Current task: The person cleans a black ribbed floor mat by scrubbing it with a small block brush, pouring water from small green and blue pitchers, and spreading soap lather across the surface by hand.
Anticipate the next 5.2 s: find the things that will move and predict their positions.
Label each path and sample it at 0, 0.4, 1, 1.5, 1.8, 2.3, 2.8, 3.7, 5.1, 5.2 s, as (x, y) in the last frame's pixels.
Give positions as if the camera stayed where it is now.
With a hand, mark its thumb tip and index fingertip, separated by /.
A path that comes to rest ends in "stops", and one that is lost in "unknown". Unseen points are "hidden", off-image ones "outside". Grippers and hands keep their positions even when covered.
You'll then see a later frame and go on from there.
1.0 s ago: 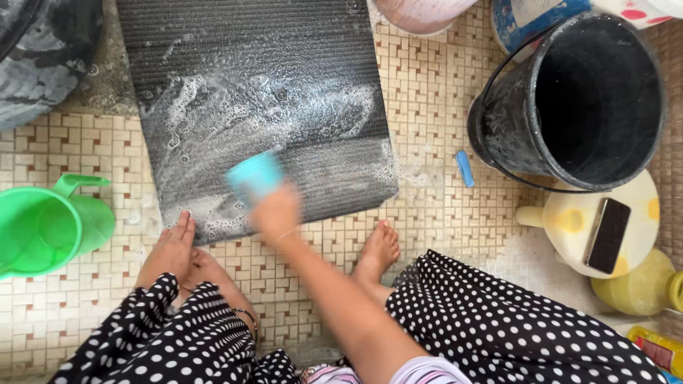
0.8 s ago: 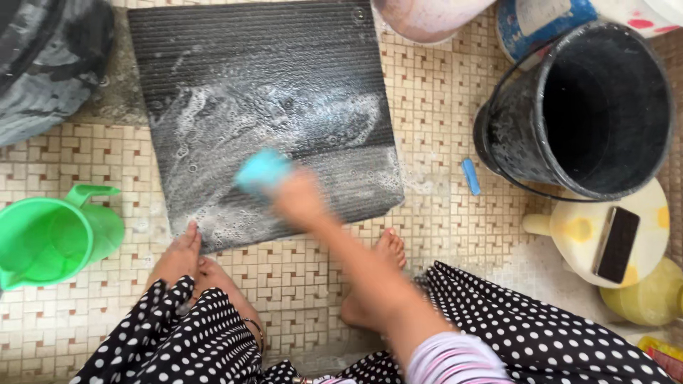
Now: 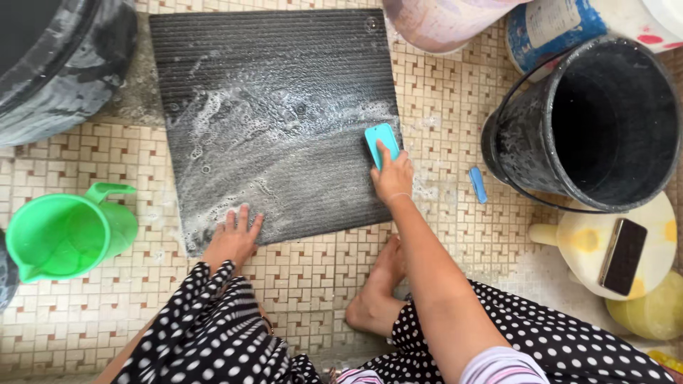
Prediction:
turquoise block scrub brush: (383, 145) (382, 147) (325, 186) (333, 174) (321, 182) (328, 185) (367, 136) (353, 161) (340, 131) (308, 215)
black ribbed floor mat: (280, 126) (279, 127) (249, 125) (257, 136) stops
left hand: (255, 247)/(257, 216) (245, 245)/(249, 226) (162, 221)/(173, 199) (146, 130)/(156, 84) (137, 215)/(133, 166) (181, 247)/(162, 217) (296, 245)/(300, 222) (297, 266)/(298, 248) (298, 277)/(304, 254) (297, 276)/(303, 255)
right hand: (371, 171)/(378, 142) (373, 173)/(383, 145) (317, 212)/(326, 181) (321, 197)/(335, 169) (312, 194)/(326, 173) (328, 197)/(332, 176) (363, 167)/(368, 137) (371, 180)/(369, 173) (350, 150)/(360, 136) (334, 220)/(313, 206)

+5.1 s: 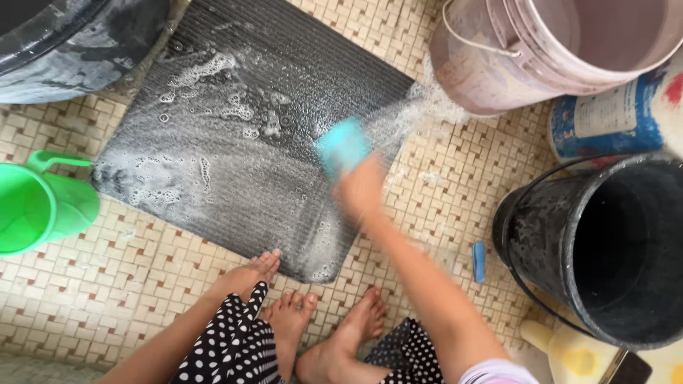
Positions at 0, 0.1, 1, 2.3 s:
turquoise block scrub brush: (344, 148) (286, 227) (338, 123) (351, 152)
black ribbed floor mat: (256, 139) (256, 139) (256, 139) (250, 161)
left hand: (262, 282)/(276, 259) (261, 281)/(274, 259) (242, 239)/(239, 218) (160, 245)/(151, 206)
right hand: (348, 172)/(363, 160) (311, 240)/(295, 219) (335, 149)/(336, 116) (342, 177)/(351, 146)

